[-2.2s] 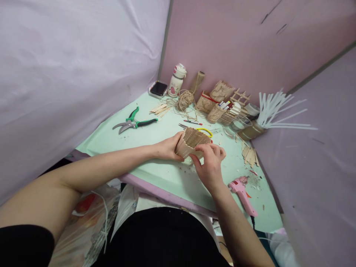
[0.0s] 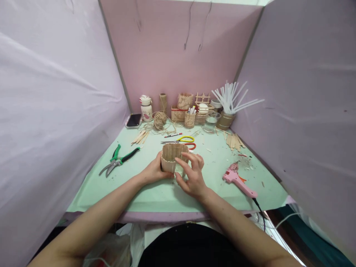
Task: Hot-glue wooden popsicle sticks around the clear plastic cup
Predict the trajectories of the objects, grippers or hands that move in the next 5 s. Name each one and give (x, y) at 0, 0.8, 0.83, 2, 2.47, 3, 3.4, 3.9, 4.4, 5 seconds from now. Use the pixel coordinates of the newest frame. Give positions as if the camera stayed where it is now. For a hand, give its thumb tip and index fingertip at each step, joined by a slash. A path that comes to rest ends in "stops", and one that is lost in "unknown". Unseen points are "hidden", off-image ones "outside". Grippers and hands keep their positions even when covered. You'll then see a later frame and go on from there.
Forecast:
wooden popsicle stick: hidden hidden hidden hidden hidden hidden (213, 154) (172, 183) (154, 185) (147, 190)
left hand: (175, 175)/(173, 150) (170, 178)/(166, 146) (170, 178)/(167, 146) (151, 144)/(149, 146) (154, 146)/(151, 149) (149, 147)/(149, 149) (150, 163)/(150, 158) (164, 174)/(165, 171) (143, 183)/(142, 181) (143, 189)/(143, 187)
right hand: (178, 171)/(177, 160) (217, 163)/(220, 157) (221, 160)/(224, 154) (216, 130)/(219, 128) unknown

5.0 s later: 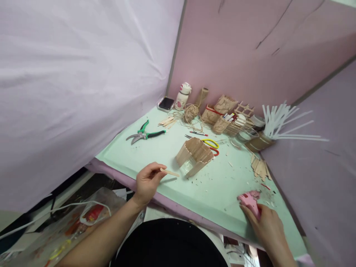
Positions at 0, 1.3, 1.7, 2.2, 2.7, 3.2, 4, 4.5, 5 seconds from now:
wooden popsicle stick: (168, 172) (174, 182) (174, 182) (175, 182) (178, 182) (179, 181) (179, 181) (177, 180) (184, 186)
pink hot glue gun: (251, 202) (207, 197) (206, 196) (207, 196) (211, 195) (216, 195) (217, 193) (249, 197) (227, 199)
left hand: (166, 170)/(165, 168) (171, 181)/(174, 180) (172, 182)/(174, 179) (172, 182)/(174, 180) (172, 181)/(174, 180) (171, 182)/(173, 180) (171, 181)/(173, 179) (168, 178)/(170, 177) (176, 196)/(182, 192)
right hand: (241, 204)/(250, 210) (209, 208)/(196, 211) (208, 207)/(201, 220) (208, 205)/(198, 213) (212, 203)/(203, 214) (216, 203)/(208, 214) (216, 201)/(211, 213) (245, 204)/(237, 206) (232, 206)/(221, 223)

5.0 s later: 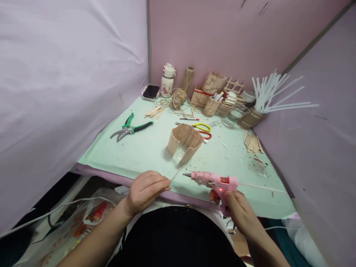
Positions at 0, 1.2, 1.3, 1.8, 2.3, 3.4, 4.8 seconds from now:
wooden popsicle stick: (175, 176) (174, 178) (174, 178) (175, 178) (177, 176) (171, 174) (187, 158)
pink hot glue gun: (217, 183) (208, 180) (208, 180) (208, 179) (209, 178) (247, 178) (249, 185)
left hand: (168, 187)/(172, 182) (171, 189)/(175, 184) (171, 189)/(174, 184) (171, 189)/(175, 184) (171, 189)/(175, 185) (167, 177)/(169, 174) (177, 145)/(176, 147)
right hand: (224, 187)/(216, 204) (212, 181)/(212, 201) (212, 181)/(211, 200) (212, 180)/(207, 196) (213, 179)/(208, 195) (242, 178)/(249, 172) (200, 154)/(194, 150)

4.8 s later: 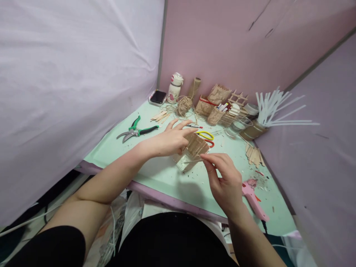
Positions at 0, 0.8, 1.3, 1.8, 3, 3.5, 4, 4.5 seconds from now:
plastic cup covered with popsicle sticks: (192, 150) (200, 151) (203, 149) stops
wooden popsicle stick: (192, 165) (196, 166) (198, 161) (198, 160) (197, 155) stops
left hand: (181, 151)/(180, 152) (189, 155)/(189, 157) (194, 152)/(194, 154) stops
right hand: (205, 161)/(200, 157) (206, 164)/(200, 160) (209, 159)/(204, 157) (207, 158)/(202, 155) (206, 152)/(203, 151) stops

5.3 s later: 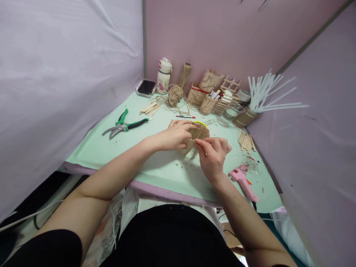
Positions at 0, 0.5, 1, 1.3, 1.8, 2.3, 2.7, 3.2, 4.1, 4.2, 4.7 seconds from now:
right hand: (197, 142)/(195, 141) (197, 142)/(194, 140) (194, 147)/(199, 135) (191, 153)/(206, 137) (191, 152)/(198, 134) (191, 152)/(196, 136) (193, 149)/(197, 135) (194, 149)/(196, 134) (194, 149)/(196, 136) (193, 150)/(196, 136) (213, 166)/(212, 158)

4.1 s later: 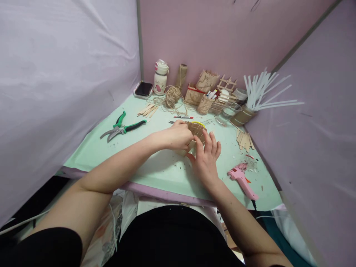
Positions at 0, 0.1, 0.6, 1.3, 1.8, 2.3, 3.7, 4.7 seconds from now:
left hand: (187, 146)/(182, 148) (187, 146)/(182, 148) (194, 159)/(194, 162) (200, 211)/(208, 198) (204, 217)/(207, 201) (203, 207)/(209, 196) (183, 151)/(183, 126) (183, 150)/(182, 134)
right hand: (192, 150)/(193, 137) (191, 150)/(193, 136) (210, 166)/(208, 158) (198, 193)/(192, 187) (201, 192)/(197, 190) (206, 195)/(203, 189) (197, 154)/(210, 136) (195, 141)/(191, 138)

